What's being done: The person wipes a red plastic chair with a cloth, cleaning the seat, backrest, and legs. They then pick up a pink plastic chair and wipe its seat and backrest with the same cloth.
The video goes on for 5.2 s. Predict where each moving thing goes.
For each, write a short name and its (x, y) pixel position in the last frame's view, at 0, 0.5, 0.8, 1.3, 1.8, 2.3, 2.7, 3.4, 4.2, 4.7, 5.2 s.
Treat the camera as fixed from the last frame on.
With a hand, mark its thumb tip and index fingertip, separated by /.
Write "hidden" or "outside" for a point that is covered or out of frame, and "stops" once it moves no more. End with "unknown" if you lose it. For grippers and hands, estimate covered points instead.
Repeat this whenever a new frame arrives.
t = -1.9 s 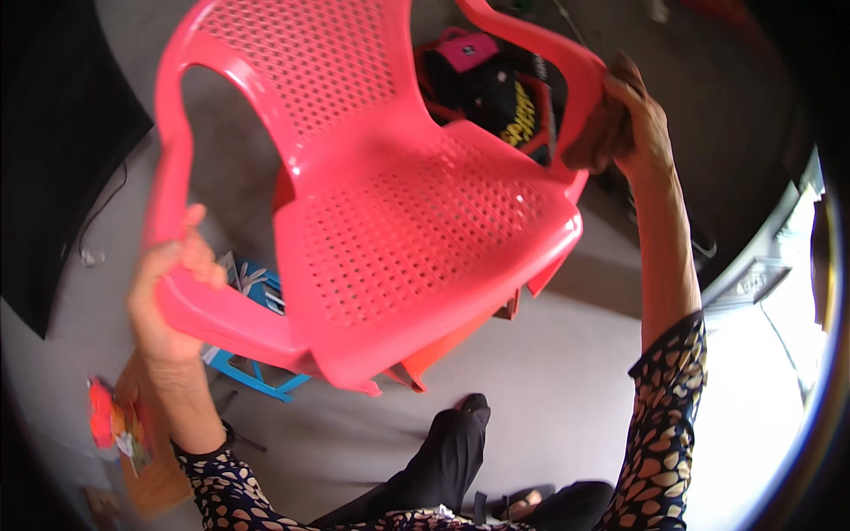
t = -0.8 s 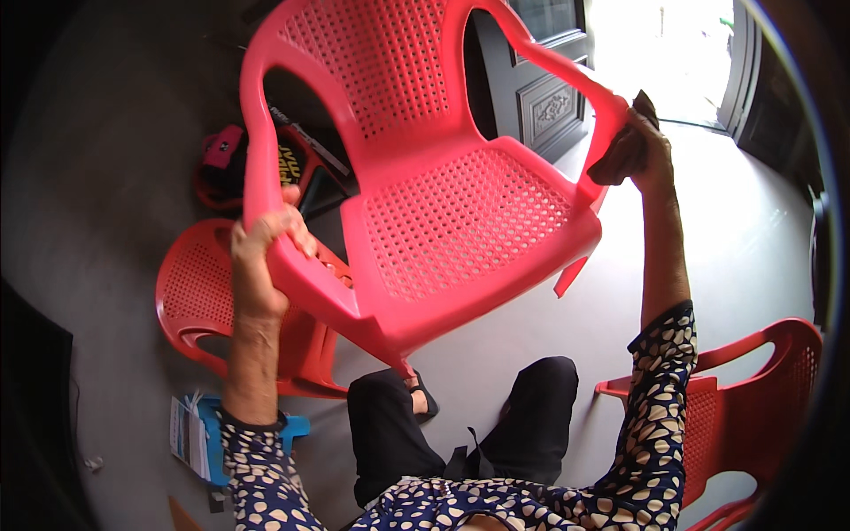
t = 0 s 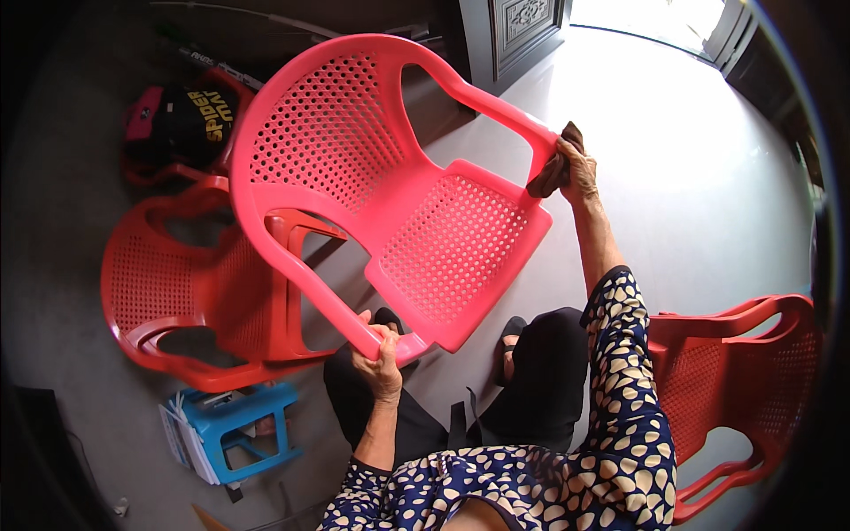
pink plastic armchair: (402, 208) (402, 202) (402, 202) (393, 195) (397, 186) (402, 184) (395, 182) stops
brown cloth: (555, 167) (536, 206) (484, 244) (483, 230) (473, 211) (476, 217) (458, 256) (411, 197) (392, 223) (405, 251) (412, 275)
left hand: (390, 336)/(367, 313) (381, 328)/(361, 315) (370, 298)/(364, 285) (397, 272)/(387, 271) (395, 276)/(388, 278) (399, 268)/(392, 270) (422, 315)/(396, 311) (422, 321)/(395, 317) (418, 315)/(397, 317) stops
right hand: (559, 140)/(556, 139) (546, 182)/(534, 179) (494, 217)/(494, 206) (464, 271)/(471, 255) (461, 248)/(460, 222) (470, 246)/(470, 227) (462, 280)/(452, 262) (414, 215)/(409, 199) (405, 232)/(396, 215) (415, 265)/(399, 253) (420, 295)/(405, 282)

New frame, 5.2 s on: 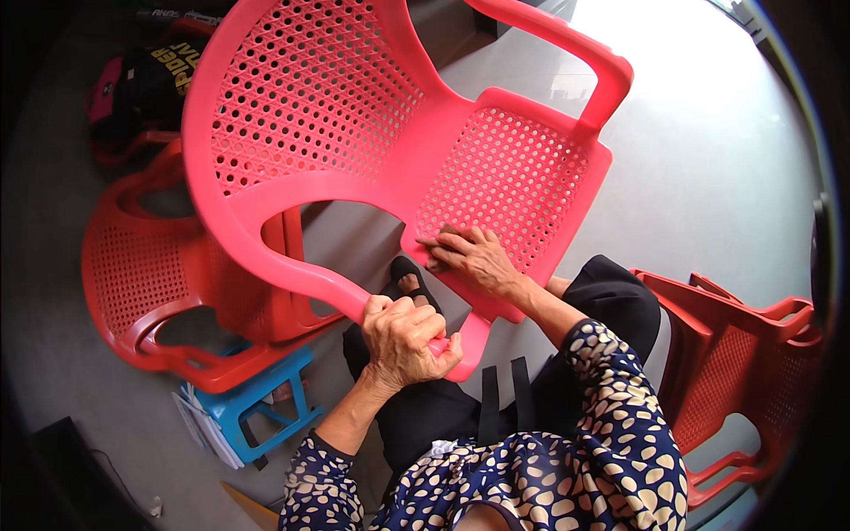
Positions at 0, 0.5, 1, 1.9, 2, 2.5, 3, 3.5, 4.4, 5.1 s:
pink plastic armchair: (425, 159) (426, 159) (425, 157) (425, 185) (422, 189) (425, 199) (434, 219) (431, 219) (433, 209) (427, 213)
brown cloth: (444, 240) (449, 244) (439, 241) (487, 289) (489, 284) (531, 233) (542, 216) (523, 260) (557, 146) (478, 254)
left hand: (453, 335)/(430, 340) (444, 324)/(426, 336) (452, 331)/(429, 339) (488, 386)/(452, 370) (488, 390)/(451, 376) (491, 394)/(461, 384) (487, 420)/(463, 412) (488, 413)/(458, 413) (493, 423)/(462, 419) (493, 421)/(463, 417)
right hand: (452, 265)/(435, 249) (456, 274)/(436, 256) (453, 251)/(440, 234) (494, 302)/(488, 277) (497, 298)/(490, 272) (533, 247)/(531, 225) (542, 227)/(544, 200) (516, 277)/(514, 252) (549, 161)/(555, 143) (478, 265)/(469, 237)

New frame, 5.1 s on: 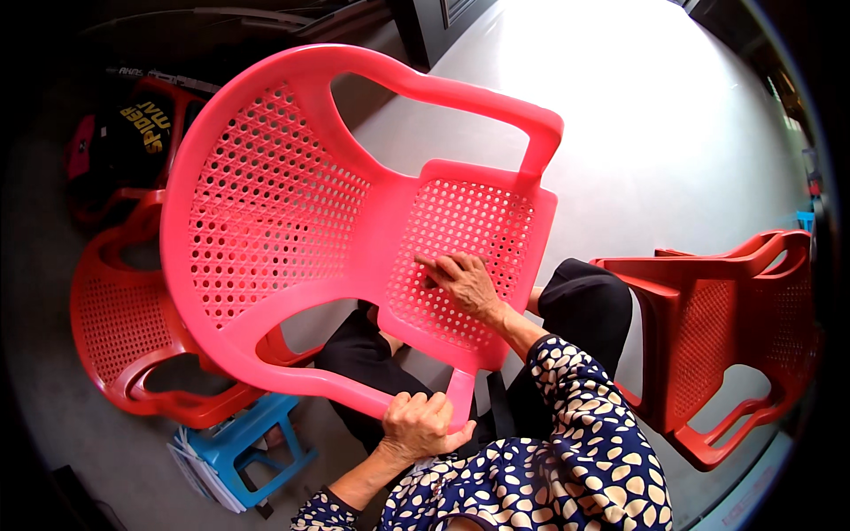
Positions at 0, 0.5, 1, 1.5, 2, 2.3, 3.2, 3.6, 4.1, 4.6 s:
brown cloth: (433, 272) (440, 153) (422, 259) (443, 183) (392, 273) (397, 197) (363, 253) (388, 192) (364, 293) (396, 187)
right hand: (435, 282)/(422, 258) (443, 178)/(442, 157) (429, 289)/(419, 267) (453, 199)/(447, 178) (405, 285)/(396, 270) (407, 207)/(406, 190) (380, 273)/(366, 251) (384, 214)/(395, 183) (378, 311)/(365, 289) (406, 200)/(406, 176)

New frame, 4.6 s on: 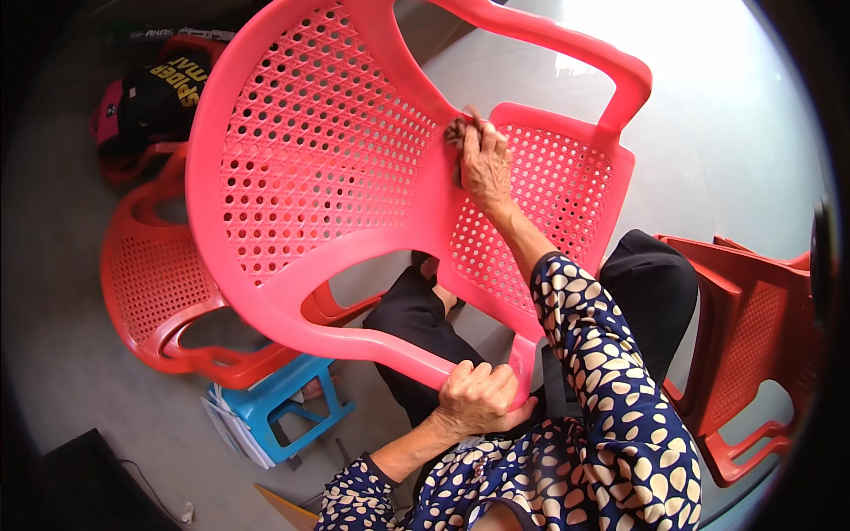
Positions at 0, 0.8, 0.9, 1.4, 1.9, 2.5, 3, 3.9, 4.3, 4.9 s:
pink plastic armchair: (434, 191) (442, 181) (438, 185) (446, 185) (460, 183) (466, 183) (465, 183) (458, 187) (459, 186) (446, 203)
brown cloth: (461, 131) (441, 213) (444, 182) (456, 231) (584, 193) (589, 205) (575, 232) (549, 290) (541, 236) (465, 298)
left hand: (532, 398)/(502, 391) (526, 394)/(497, 387) (528, 396)/(501, 385) (524, 390)/(499, 382) (517, 390)/(492, 383) (518, 387)/(496, 376) (519, 390)/(494, 381) (517, 383)/(498, 373) (527, 387)/(497, 383) (532, 379)/(521, 350)
right hand: (471, 147)/(471, 120) (457, 233)/(450, 208) (463, 198)/(455, 173) (472, 249)/(458, 229) (579, 206)/(599, 177) (592, 197)/(624, 198) (578, 220)/(613, 211) (538, 292)/(578, 280) (543, 249)/(550, 222) (481, 305)/(459, 295)

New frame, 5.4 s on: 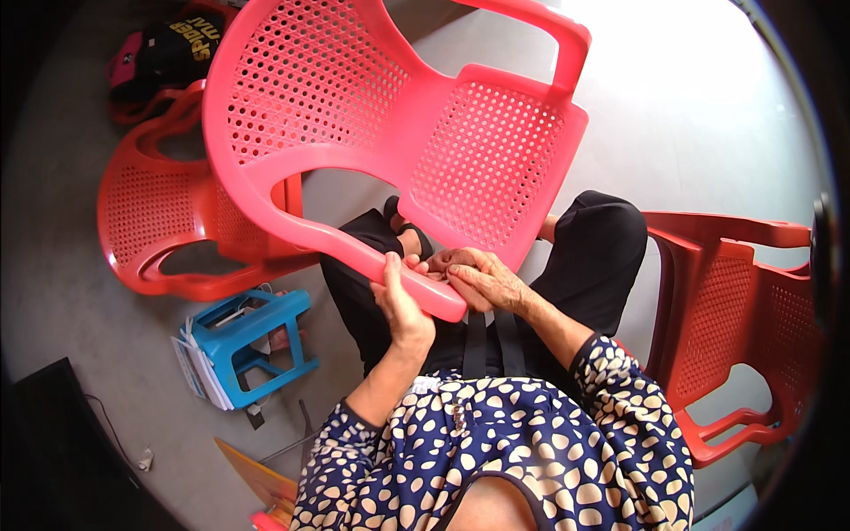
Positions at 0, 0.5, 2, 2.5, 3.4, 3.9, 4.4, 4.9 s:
pink plastic armchair: (412, 133) (410, 134) (378, 139) (363, 141) (343, 159) (339, 126) (381, 118) (377, 110)
brown cloth: (445, 263) (454, 257) (324, 230) (347, 244) (299, 231) (252, 185) (227, 196) (256, 49)
left hand: (387, 255)/(395, 255) (375, 260)/(385, 251) (280, 201)/(298, 187) (281, 200)/(308, 192) (235, 208)/(310, 192) (247, 226)/(309, 186) (269, 208)/(298, 191) (257, 216)/(309, 202)
right hand: (453, 272)/(448, 272) (459, 265)/(458, 259) (337, 238)/(311, 194) (366, 265)/(336, 228) (319, 213)/(278, 213) (260, 187)/(235, 172) (237, 207)/(219, 187) (248, 40)/(242, 15)

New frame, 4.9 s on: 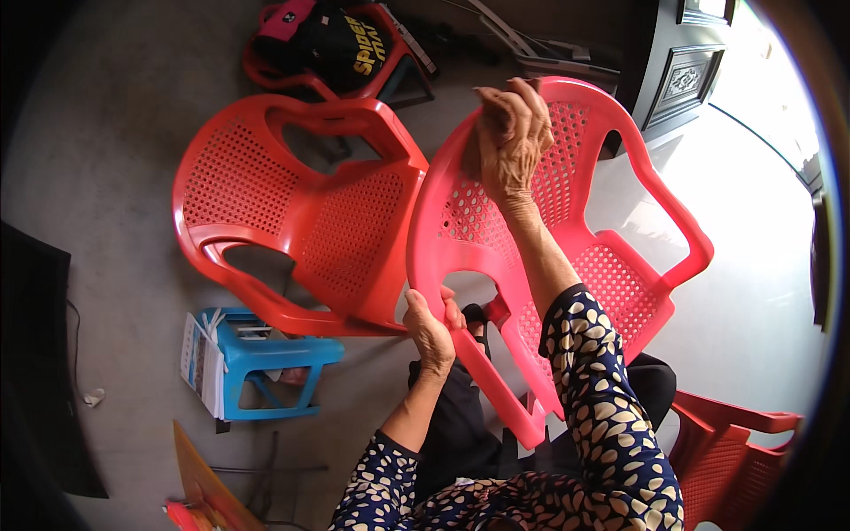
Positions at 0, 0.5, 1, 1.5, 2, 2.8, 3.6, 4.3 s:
pink plastic armchair: (551, 252) (549, 260) (551, 252) (555, 262) (558, 260) (565, 271) (555, 276) (549, 272)
brown cloth: (486, 133) (414, 256) (529, 145) (452, 197) (536, 119) (486, 164) (481, 194) (540, 236)
left hand: (399, 289)/(445, 297) (411, 295)/(424, 283) (395, 295)/(441, 315) (392, 297)/(436, 306) (393, 313)/(443, 331) (387, 356)/(437, 368) (393, 352)/(443, 358) (392, 356)/(440, 356)
right hand: (482, 117)/(492, 90) (390, 280)/(382, 248) (517, 145)/(549, 123) (426, 231)/(443, 184) (528, 131)/(534, 105) (472, 206)/(489, 168) (473, 222)/(484, 190) (528, 242)/(548, 234)

